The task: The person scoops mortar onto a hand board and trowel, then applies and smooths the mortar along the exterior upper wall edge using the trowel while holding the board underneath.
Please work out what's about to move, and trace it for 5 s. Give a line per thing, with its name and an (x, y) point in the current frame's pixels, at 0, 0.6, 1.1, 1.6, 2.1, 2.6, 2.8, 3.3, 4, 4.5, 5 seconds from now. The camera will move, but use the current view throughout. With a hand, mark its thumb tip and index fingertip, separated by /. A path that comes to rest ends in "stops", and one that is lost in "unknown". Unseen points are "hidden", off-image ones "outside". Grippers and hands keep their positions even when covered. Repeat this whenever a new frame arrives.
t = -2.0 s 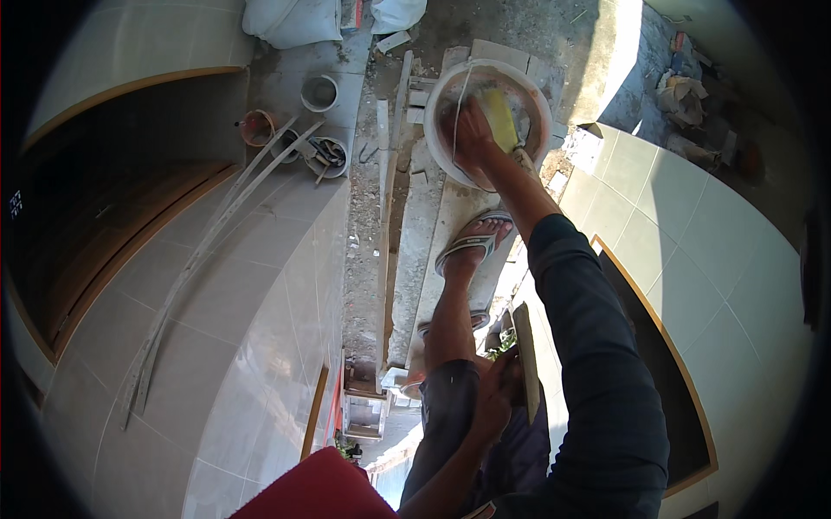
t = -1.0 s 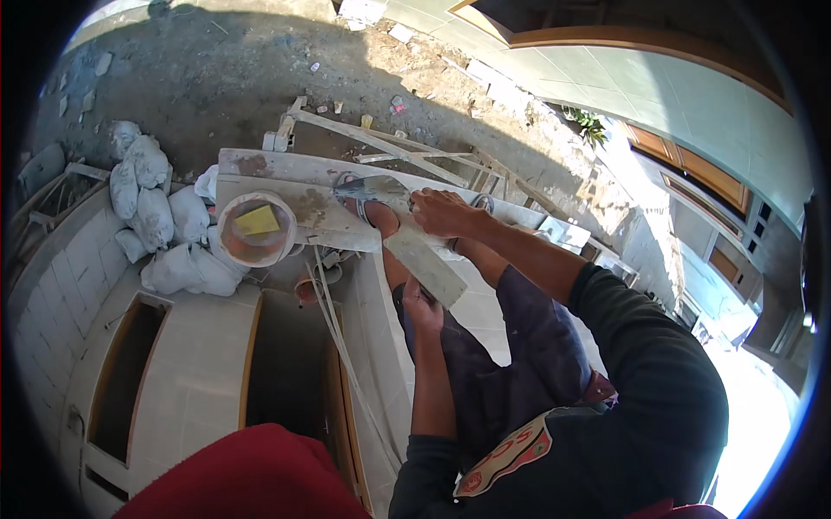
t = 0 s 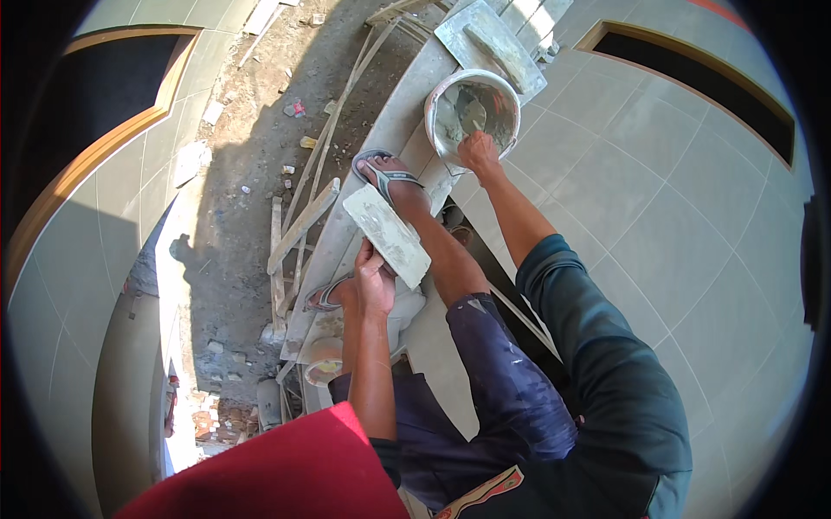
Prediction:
rectangular mortar hand board: (387, 235) (390, 194) (420, 124) hidden hidden outside outside outside outside outside outside
pointed steel trowel with wooden handle: (474, 119) (482, 131) (543, 158) hidden hidden hidden hidden hidden hidden outside hidden
left hand: (383, 242)/(381, 218) (382, 196)/(385, 174) (388, 148)/(406, 98) unknown
right hand: (468, 138)/(472, 138) (495, 149)/(487, 163) (568, 256)/(571, 228) unknown

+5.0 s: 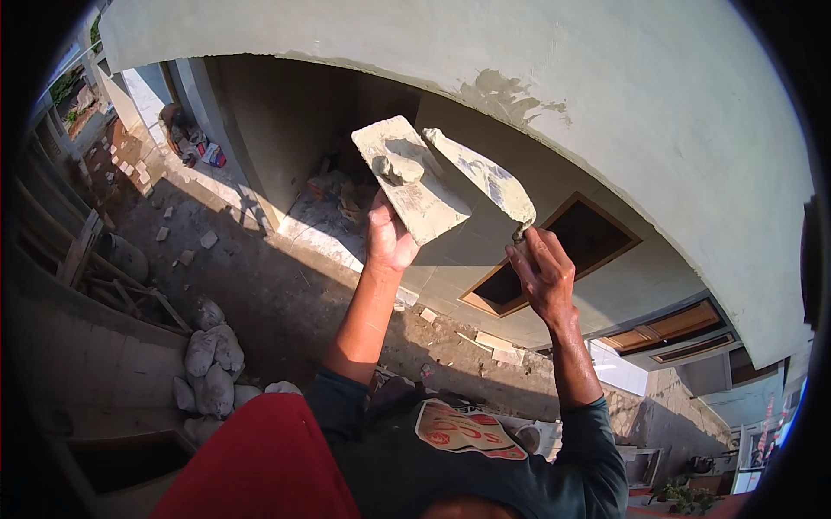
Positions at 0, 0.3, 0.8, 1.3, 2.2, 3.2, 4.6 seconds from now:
rectangular mortar hand board: (410, 179) (428, 138) (444, 122) (447, 123) (453, 133) (477, 157) (512, 193)
pointed steel trowel with wooden handle: (491, 184) (514, 124) (512, 94) (535, 70) (549, 90) (583, 119) (589, 162)
left hand: (389, 187)/(403, 163) (418, 145)/(418, 121) (445, 131)/(439, 99) (451, 131)/(441, 100) (454, 145)/(447, 110) (476, 166)/(475, 133) (510, 204)/(514, 176)
right hand: (512, 248)/(524, 222) (547, 203)/(551, 186) (579, 151)/(585, 153) (594, 142)/(601, 151) (611, 165)/(613, 172) (631, 194)/(628, 186) (613, 240)/(620, 221)

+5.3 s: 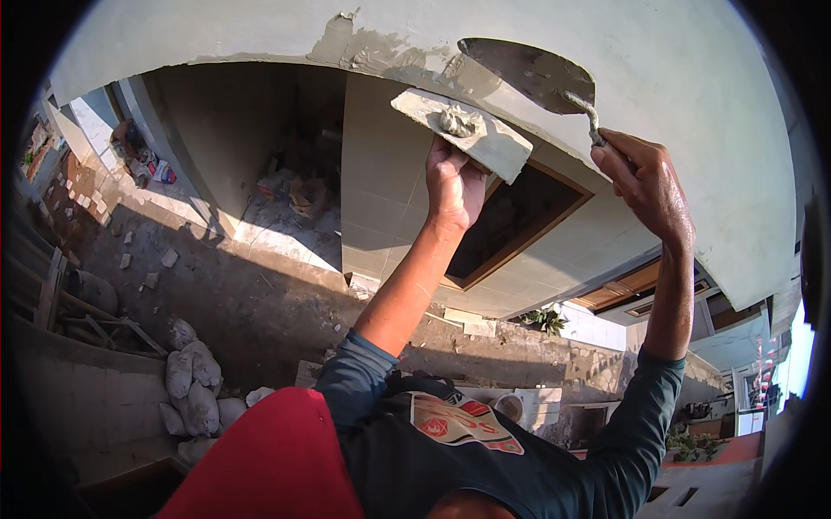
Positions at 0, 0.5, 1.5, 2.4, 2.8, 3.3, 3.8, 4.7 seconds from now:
rectangular mortar hand board: (464, 132) (474, 129) (483, 136) (524, 152) (572, 193) (374, 245) (292, 236) (347, 94)
pointed steel trowel with wooden handle: (538, 78) (515, 74) (545, 112) (559, 111) (611, 106) (521, 194) (403, 149) (366, 36)
left hand: (472, 142)/(461, 111) (484, 135)/(473, 110) (496, 147)/(487, 122) (536, 160)/(526, 135) (565, 214)/(569, 178) (381, 261)/(374, 236) (300, 248)/(288, 222) (355, 99)/(343, 76)
right hand: (599, 144)/(602, 146) (595, 126)/(596, 128) (607, 168)/(615, 174) (621, 165)/(620, 161) (647, 187)/(646, 172) (547, 266)/(543, 247) (434, 225)/(442, 212) (432, 64)/(462, 75)

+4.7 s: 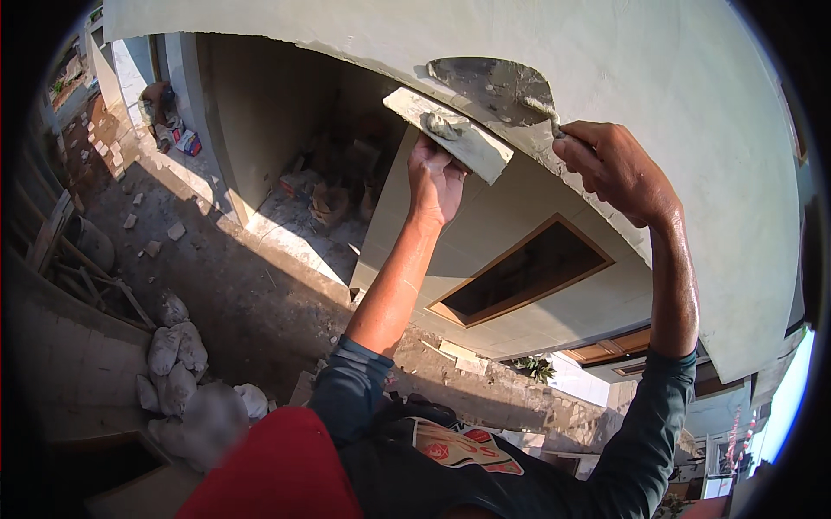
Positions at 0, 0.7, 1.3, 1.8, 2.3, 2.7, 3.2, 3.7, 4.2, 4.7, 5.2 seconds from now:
rectangular mortar hand board: (449, 132) (448, 127) (438, 110) (411, 91) (399, 87) (388, 76) (354, 68) (439, 100) (447, 218) (425, 276) (430, 314)
pointed steel trowel with wooden handle: (504, 91) (506, 110) (487, 85) (441, 79) (413, 62) (392, 49) (360, 41) (495, 33) (542, 190) (461, 304) (544, 313)
left hand: (457, 140)/(449, 112) (460, 136)/(450, 105) (446, 114)/(436, 86) (414, 96)/(408, 69) (408, 93)/(405, 68) (397, 85)/(391, 55) (364, 71)/(356, 47) (443, 111)/(439, 80) (445, 230)/(448, 203) (385, 279)/(421, 258) (410, 351)/(409, 293)
right hand: (562, 146)/(576, 159) (567, 164)/(578, 171) (548, 141)/(561, 149) (504, 120)/(517, 127) (462, 83)/(492, 100) (443, 66)/(471, 83) (399, 55)/(427, 68) (529, 83)/(529, 104) (559, 287)/(548, 269) (519, 337)/(493, 353) (560, 364)/(547, 359)

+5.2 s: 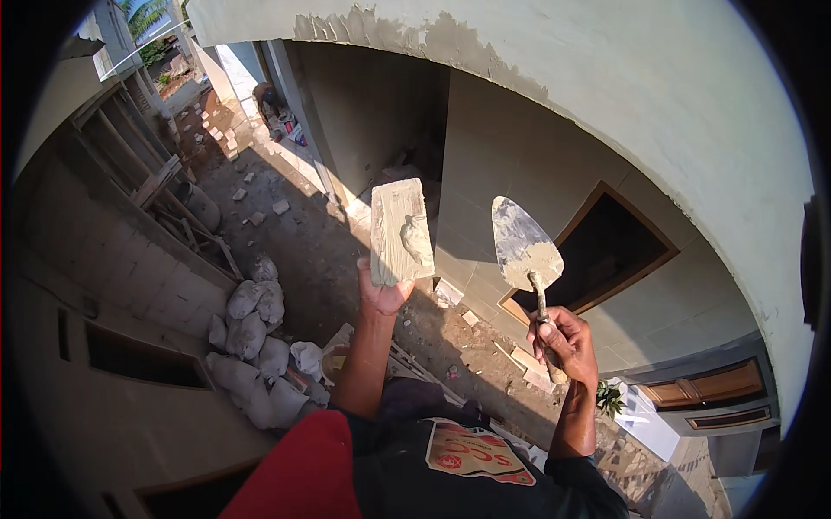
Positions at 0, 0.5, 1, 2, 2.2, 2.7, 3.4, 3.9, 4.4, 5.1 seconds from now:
rectangular mortar hand board: (400, 232) (337, 309) (305, 331) (380, 198) (345, 187) (281, 287) (285, 285) (318, 298) (460, 257) (482, 212)
pointed steel trowel with wooden handle: (526, 250) (441, 171) (324, 66) (388, 162) (408, 231) (313, 59) (321, 69) (476, 98) (494, 241) (638, 181)
left hand: (361, 252)/(391, 216) (321, 329)/(339, 299) (290, 339)/(305, 320) (349, 194)/(385, 179) (321, 191)/(342, 172) (262, 303)/(281, 275) (262, 305)/(289, 275) (296, 313)/(321, 287) (432, 244)/(460, 226) (457, 218)/(475, 193)
right hand: (542, 321)/(533, 316) (444, 241)/(449, 235) (327, 102)/(338, 107) (456, 199)/(426, 216) (466, 252)/(445, 271) (307, 96)/(318, 97) (311, 115)/(321, 113) (433, 169)/(446, 150) (553, 288)/(524, 304) (630, 262)/(622, 250)

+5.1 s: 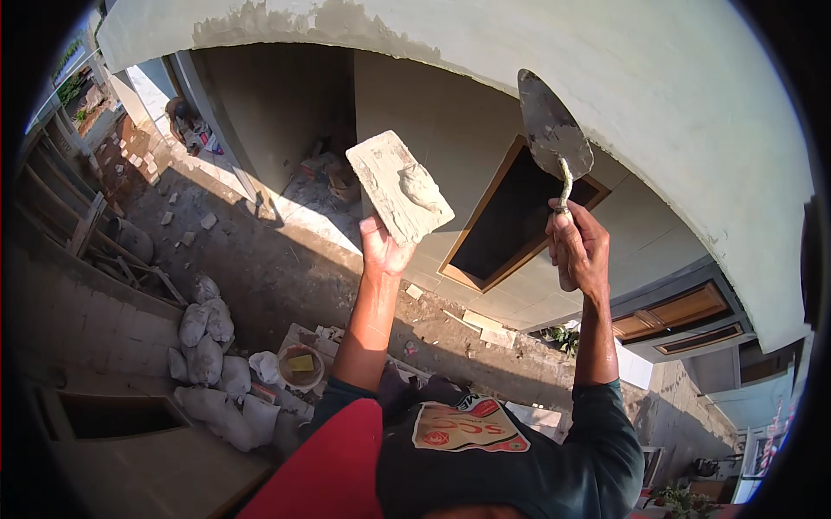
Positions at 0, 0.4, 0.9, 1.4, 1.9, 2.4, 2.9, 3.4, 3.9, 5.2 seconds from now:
rectangular mortar hand board: (399, 188) (346, 256) (330, 288) (400, 205) (425, 127) (463, 160) (470, 197) (437, 155) (458, 121) (405, 129)
pointed steel trowel with wooden handle: (556, 132) (511, 105) (499, 99) (517, 182) (581, 181) (549, 199) (519, 170) (561, 186) (585, 116) (513, 228)
left hand: (374, 199)/(388, 171) (328, 277)/(342, 247) (314, 309)/(323, 281) (376, 223)/(392, 192) (408, 142)/(415, 107) (439, 183)/(466, 147) (410, 203)/(455, 176) (407, 172)/(429, 142) (466, 137)/(453, 102) (421, 146)/(400, 111)
right hand: (559, 212)/(550, 202) (492, 181)/(487, 166) (482, 175)/(475, 161) (544, 254)/(545, 234) (595, 262)/(602, 239) (596, 244)/(600, 223) (583, 231)/(573, 219) (616, 248)/(597, 251) (636, 209)/(640, 185) (546, 284)/(554, 262)

